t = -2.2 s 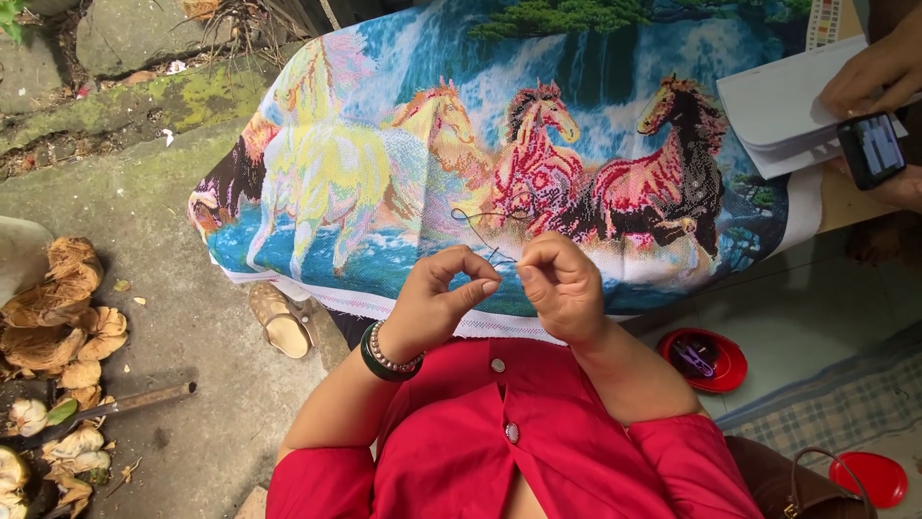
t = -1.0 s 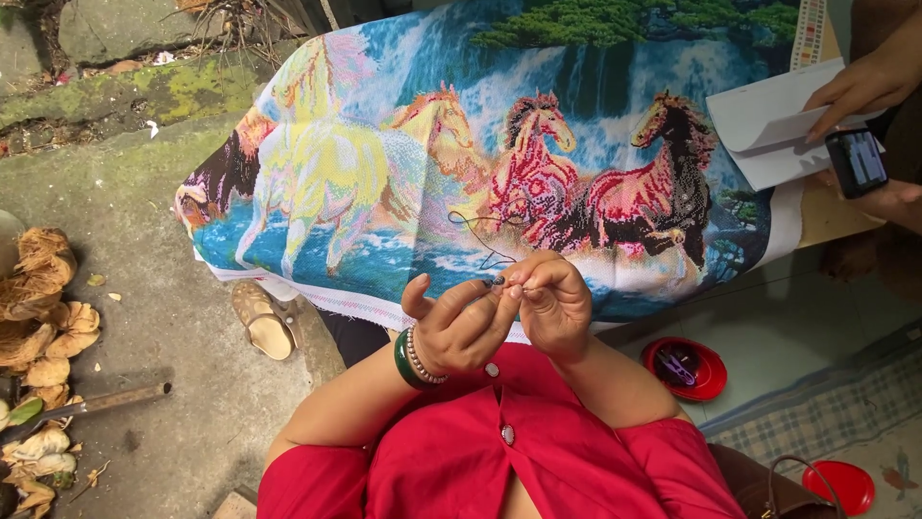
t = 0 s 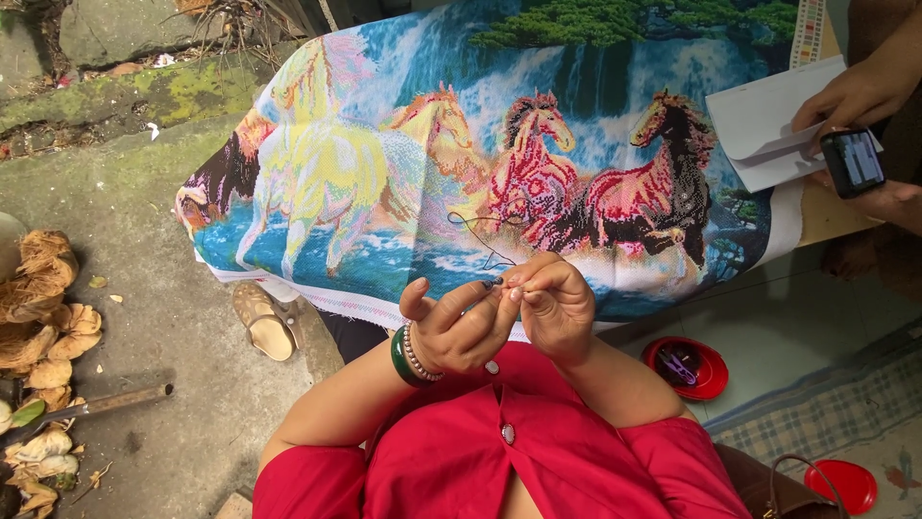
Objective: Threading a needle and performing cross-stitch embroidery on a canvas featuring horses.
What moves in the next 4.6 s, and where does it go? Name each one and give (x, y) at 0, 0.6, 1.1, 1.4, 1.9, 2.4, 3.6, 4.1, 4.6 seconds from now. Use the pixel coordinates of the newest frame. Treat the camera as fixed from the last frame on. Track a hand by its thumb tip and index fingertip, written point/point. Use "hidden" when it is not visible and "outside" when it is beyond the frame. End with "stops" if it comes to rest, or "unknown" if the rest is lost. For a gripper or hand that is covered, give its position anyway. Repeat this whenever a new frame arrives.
small sewing needle: (507, 285) (503, 276) (503, 271) (504, 270) (491, 264) (496, 267) (490, 269) stops
left hand: (497, 292)/(516, 298) (497, 276)/(511, 288) (503, 269)/(517, 280) (505, 271)/(516, 285) (474, 269)/(491, 267) (479, 275)/(497, 274) (473, 271)/(485, 277) (481, 273)/(489, 278) (483, 276)/(486, 277)
right hand: (535, 291)/(530, 294) (532, 288)/(525, 285) (531, 275)/(528, 271) (536, 266)/(526, 259) (556, 252)/(516, 236) (546, 269)/(523, 236) (533, 270)/(526, 237) (524, 273)/(517, 243) (507, 277)/(501, 266)

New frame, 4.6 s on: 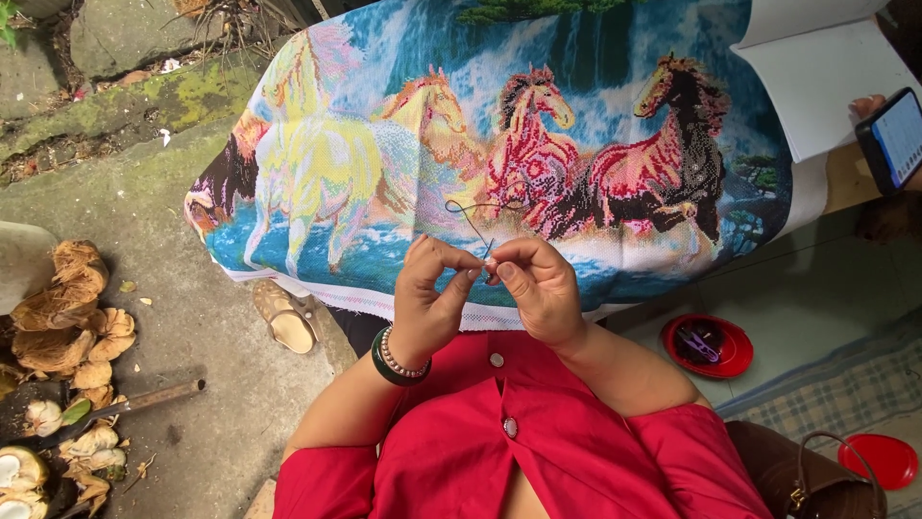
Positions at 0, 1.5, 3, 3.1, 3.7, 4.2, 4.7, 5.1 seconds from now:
small sewing needle: (484, 264) (487, 268) (502, 283) (503, 283) (502, 280) (501, 281) (492, 268) (496, 266)
left hand: (476, 266)/(479, 267) (482, 268)/(486, 270) (498, 282)/(503, 286) (498, 282)/(503, 286) (500, 279)/(505, 281) (498, 281)/(502, 282) (491, 267)/(495, 270) (496, 266)/(499, 267)
right hand: (503, 265)/(497, 254) (494, 265)/(493, 262) (519, 280)/(514, 282) (519, 280)/(514, 282) (521, 279)/(519, 282) (516, 280)/(514, 281) (505, 269)/(503, 268) (505, 267)/(508, 266)

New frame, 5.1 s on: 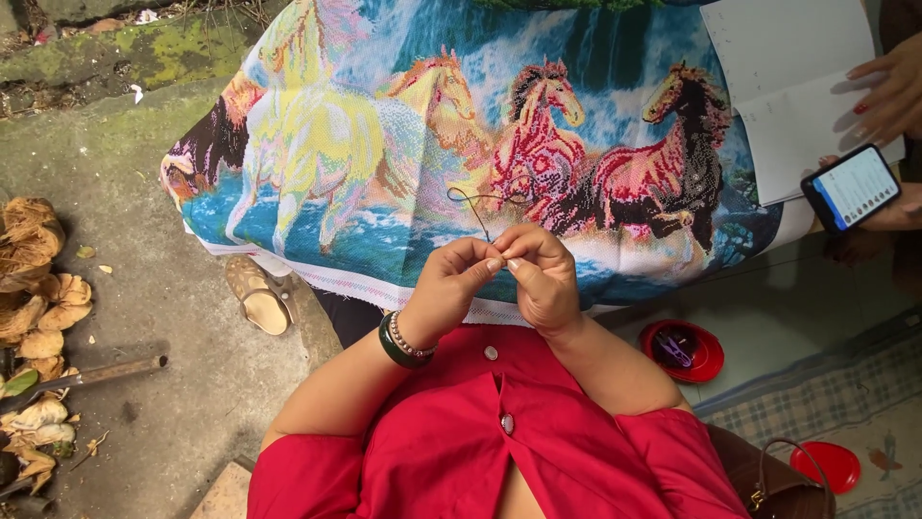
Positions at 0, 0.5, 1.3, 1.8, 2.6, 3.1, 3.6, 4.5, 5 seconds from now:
black embroidery thread: (477, 215) (476, 213) (476, 214) (489, 227) (612, 313) (579, 300) (511, 247) (674, 237) (786, 300)
small sewing needle: (501, 259) (500, 253) (496, 247) (498, 248) (493, 242) (445, 233) (469, 284) hidden hidden
left hand: (501, 259)/(504, 260) (501, 254)/(502, 257) (499, 249)/(500, 252) (496, 250)/(498, 253) (488, 244)/(488, 251) (440, 234)/(444, 231) (434, 276)/(454, 291) (598, 229)/(618, 218) (585, 231)/(594, 222)
right hand: (510, 261)/(513, 260) (509, 255)/(511, 251) (500, 248)/(502, 237) (527, 273)/(535, 216) (818, 459)/(826, 483) unknown

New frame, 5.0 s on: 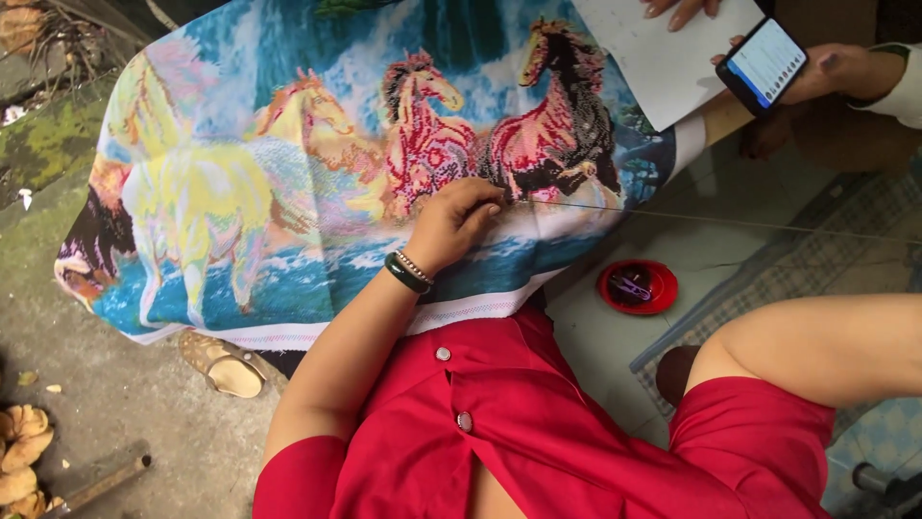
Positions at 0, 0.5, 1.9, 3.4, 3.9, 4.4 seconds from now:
horse-print cross-stitch canvas: (389, 156) (389, 156) (389, 156) (367, 167) (384, 168) (397, 161)
black embroidery thread: (691, 219) (612, 235) hidden (577, 194) (572, 195) (551, 205)
small sewing needle: hidden hidden hidden (472, 184) (469, 193) (440, 223)
left hand: (495, 207)/(501, 196) (524, 245)/(520, 175) (368, 344)/(365, 344) (31, 433)/(10, 378) (161, 391)/(170, 352) (393, 259)/(428, 275)

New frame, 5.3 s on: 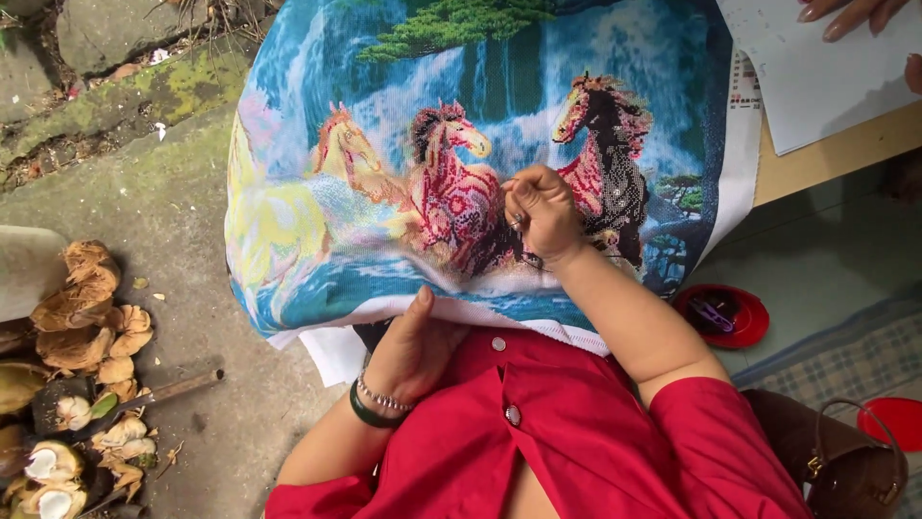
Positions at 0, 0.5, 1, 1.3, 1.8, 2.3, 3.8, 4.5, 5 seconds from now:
black embroidery thread: hidden hidden (507, 285) (517, 274) (546, 239) (543, 242) (601, 271) (602, 275) (609, 276)
small sewing needle: (503, 187) (479, 256) (512, 312) (548, 282) (592, 215) (575, 202) (499, 254) (498, 255) (495, 236)
left hand: (431, 273)/(463, 262) (488, 203)/(494, 214) (483, 219)/(494, 211) (476, 237)/(475, 227) (479, 234)/(479, 225) (490, 239)/(482, 224) (500, 235)/(496, 245) (500, 243)/(500, 248) (498, 238)/(503, 241)
right hand: (519, 181)/(509, 195) (483, 264)/(481, 268) (523, 327)/(517, 321) (558, 295)/(554, 292) (611, 208)/(599, 217) (588, 194)/(581, 200) (511, 255)/(505, 252) (504, 249)/(504, 250) (515, 246)/(494, 233)

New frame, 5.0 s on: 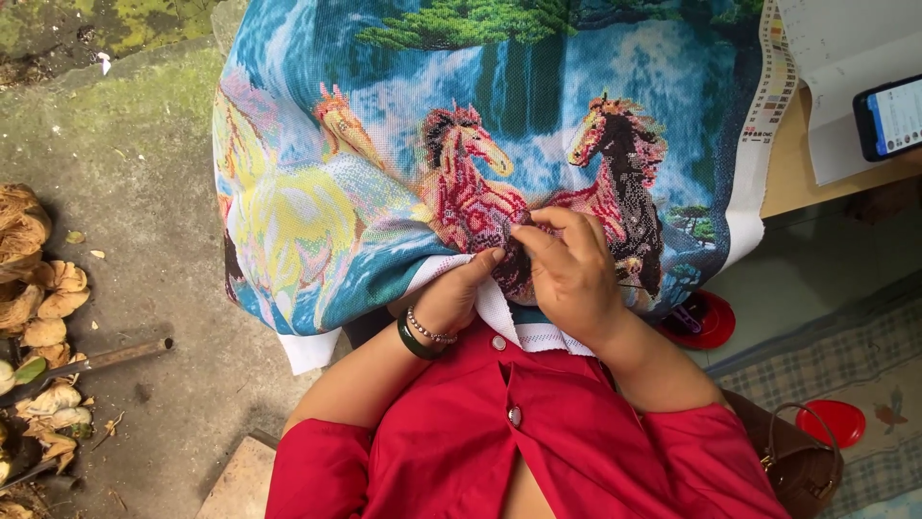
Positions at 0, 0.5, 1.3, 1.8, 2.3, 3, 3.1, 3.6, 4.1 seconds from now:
black embroidery thread: (628, 284) (629, 282) (549, 295) (583, 308) (613, 320) (569, 213) stops
small sewing needle: (510, 231) (509, 239) (590, 342) hidden hidden (509, 243) stops
left hand: (510, 232)/(513, 235) (522, 240)/(522, 244) (510, 224)/(521, 221) (514, 209)/(514, 216) (513, 213)/(508, 214) (514, 228)/(504, 231) (514, 229)/(504, 231) (517, 229)/(505, 226) (517, 231)/(508, 224)
right hand: (529, 243)/(511, 229) (515, 240)/(510, 225) (635, 364)/(637, 389) unknown

